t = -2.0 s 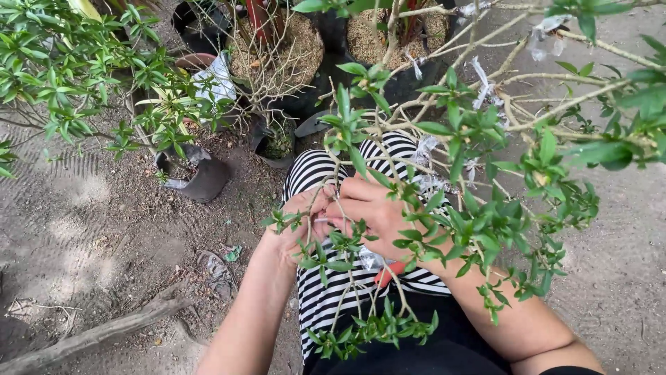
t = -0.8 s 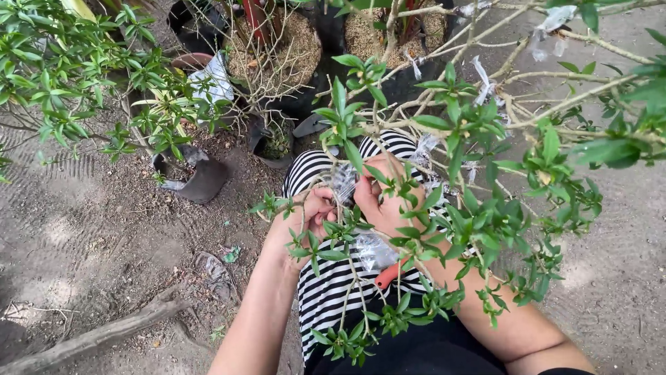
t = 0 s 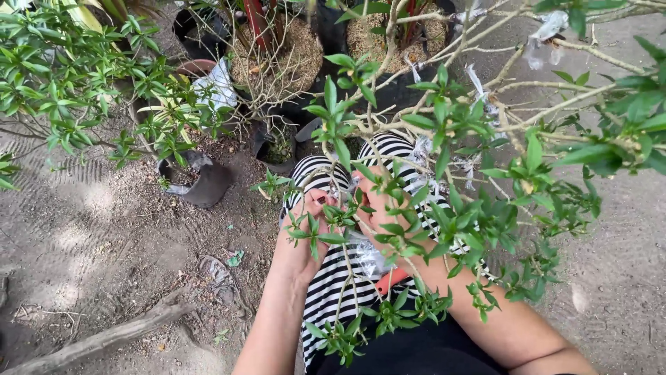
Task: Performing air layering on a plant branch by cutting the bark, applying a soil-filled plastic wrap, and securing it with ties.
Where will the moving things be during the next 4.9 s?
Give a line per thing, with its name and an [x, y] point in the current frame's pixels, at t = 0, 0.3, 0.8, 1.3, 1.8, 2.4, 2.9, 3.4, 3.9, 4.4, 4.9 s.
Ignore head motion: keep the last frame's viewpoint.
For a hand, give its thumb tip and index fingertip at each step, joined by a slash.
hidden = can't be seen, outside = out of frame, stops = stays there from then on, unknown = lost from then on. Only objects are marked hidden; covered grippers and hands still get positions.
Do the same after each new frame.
leafy shrub with pale branches: [437, 159] [431, 167] [435, 171] [428, 169] [434, 167] [436, 169] [440, 157] [443, 159] [438, 159] [435, 156] [439, 152]
clear plastic wrap strip: [344, 196] [338, 200] [347, 204] [334, 199] [336, 211] [333, 217] [340, 205] [340, 208] [339, 217] [340, 217] [338, 210]
left hand: [321, 198]/[324, 197] [327, 198]/[321, 208] [324, 217]/[313, 195] [319, 209]/[317, 198] [319, 210]/[322, 202] [309, 208]/[312, 196] [318, 207]/[326, 207] [327, 218]/[323, 209] [326, 215]/[322, 215] [332, 221]/[334, 194] [334, 215]/[335, 192]
right hand: [354, 203]/[358, 194] [350, 208]/[352, 183] [348, 228]/[365, 214] [350, 219]/[345, 197] [349, 224]/[347, 204] [342, 210]/[331, 182] [353, 196]/[347, 196] [351, 195]/[344, 194] [350, 198]/[347, 201] [351, 202]/[349, 204] [344, 211]/[352, 205]

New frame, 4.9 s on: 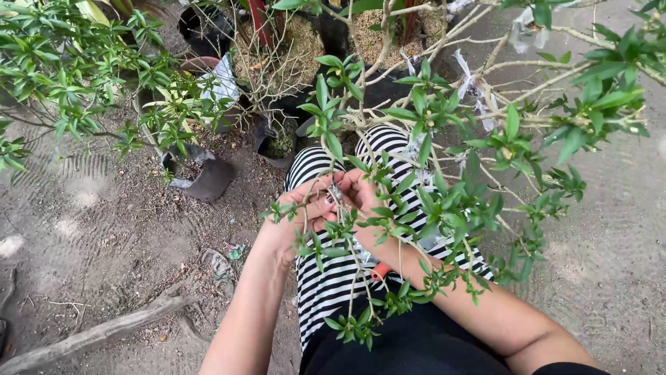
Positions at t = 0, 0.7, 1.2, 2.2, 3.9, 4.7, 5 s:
leafy shrub with pale branches: [432, 135] [430, 130] [430, 132] [422, 140] [410, 151] stops
left hand: [330, 197]/[331, 176] [325, 195]/[324, 195] [328, 200]/[322, 202] [325, 195]/[329, 188] [316, 184]/[324, 186] [324, 191]/[324, 189] [319, 194]/[317, 189]
right hand: [339, 194]/[347, 189] [346, 186]/[336, 175] [331, 198]/[336, 196] [332, 189]/[342, 182] [383, 194]/[367, 193] [381, 189]/[392, 198] [372, 185]/[380, 201]

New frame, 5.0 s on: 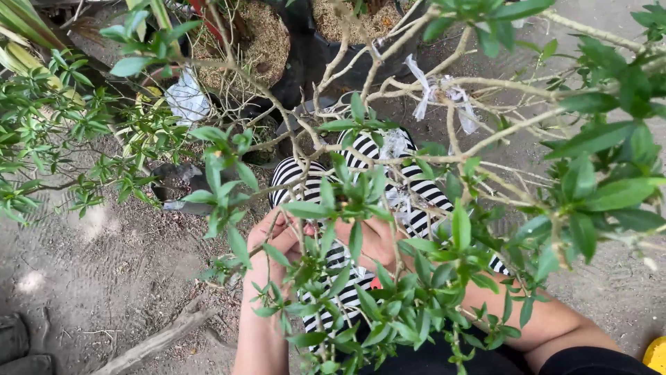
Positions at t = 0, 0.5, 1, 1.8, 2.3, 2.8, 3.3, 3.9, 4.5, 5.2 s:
clear plastic wrap strip: hidden hidden hidden [322, 225] [315, 224] [306, 227] [305, 229] [309, 223] [310, 227] [303, 236]
left hand: [301, 223]/[299, 217] [314, 224]/[312, 223] [303, 230]/[302, 230] [291, 234]/[288, 230] [302, 241]/[297, 228] [305, 236]/[310, 237] [311, 244]/[304, 242] [321, 241]/[317, 239] [298, 240]/[306, 233] [294, 252]/[288, 243]
right hand: [346, 219]/[357, 234] [326, 225]/[325, 227] [318, 237]/[314, 235] [337, 222]/[335, 218] [331, 211]/[334, 207] [333, 236]/[327, 208] [326, 225]/[328, 218] [326, 225]/[331, 220] [319, 221]/[316, 214] [314, 235]/[308, 223]

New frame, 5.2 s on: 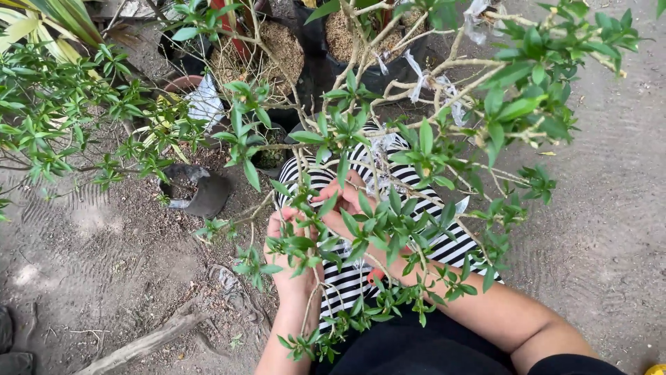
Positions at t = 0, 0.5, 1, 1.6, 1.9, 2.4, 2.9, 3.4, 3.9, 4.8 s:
left hand: [301, 223]/[295, 214] [303, 219]/[302, 212] [311, 220]/[308, 214] [309, 218]/[314, 217] [312, 220]/[309, 216] [307, 216]/[309, 213] [307, 215]/[306, 211] [302, 218]/[295, 207] [289, 211]/[287, 212] [301, 217]/[305, 210]
right hand: [320, 208]/[316, 196] [314, 199]/[316, 198] [318, 203]/[318, 200] [321, 205]/[323, 202] [319, 205]/[322, 204] [320, 199]/[323, 204] [320, 205]/[319, 206] [334, 189]/[337, 191] [336, 187]/[341, 187] [340, 212]/[342, 208]

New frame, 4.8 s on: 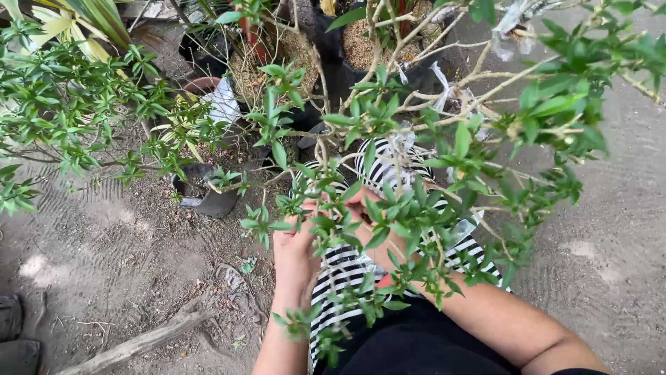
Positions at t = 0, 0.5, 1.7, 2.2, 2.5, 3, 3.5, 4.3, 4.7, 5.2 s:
leafy shrub with pale branches: [411, 149] [415, 148] [418, 146] [418, 144] [419, 149] [414, 144] [418, 141] [419, 140] [422, 135] [416, 148]
left hand: [313, 216]/[318, 210] [328, 226]/[322, 215] [316, 205]/[320, 207] [320, 205]/[327, 205] [319, 212]/[325, 212] [322, 206]/[314, 217] [326, 211]/[318, 210] [320, 211]/[310, 222] [321, 200]/[307, 215] [293, 200]/[282, 195]
right hand: [353, 213]/[355, 209] [324, 216]/[328, 201] [342, 221]/[340, 206] [345, 194]/[338, 191] [337, 209]/[336, 208] [325, 197]/[333, 200] [333, 207]/[339, 198] [339, 212]/[336, 204] [342, 182]/[347, 182] [345, 184]/[344, 173]

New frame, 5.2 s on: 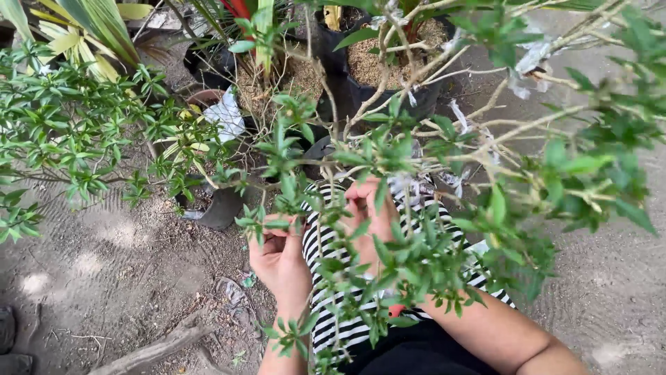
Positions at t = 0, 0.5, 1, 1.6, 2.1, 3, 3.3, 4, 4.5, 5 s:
leafy shrub with pale branches: [425, 179] [418, 161] [418, 161] [418, 161] [458, 123] [410, 123] [402, 136] [439, 147] [422, 163] [380, 176]
orange-handled knife: [421, 290] [421, 290] [421, 290] [456, 295] [454, 296] [505, 266] [554, 257] [504, 277] [419, 253] [393, 239]
left hand: [298, 225]/[286, 219] [220, 271]/[219, 257] [309, 361]/[296, 365] [253, 283]/[264, 264] [344, 214]/[355, 175] [282, 236]/[295, 202] [259, 236]/[264, 228] [313, 248]/[305, 245] [313, 287]/[318, 275] [280, 277]/[283, 264]
right hand: [349, 206]/[348, 196] [432, 279]/[430, 265] [559, 226]/[564, 203] [450, 272]/[438, 254] [462, 282]/[449, 272] [479, 245]/[474, 227] [507, 225]/[501, 199] [459, 229]/[454, 222] [403, 246]/[397, 226] [407, 219]/[388, 193]

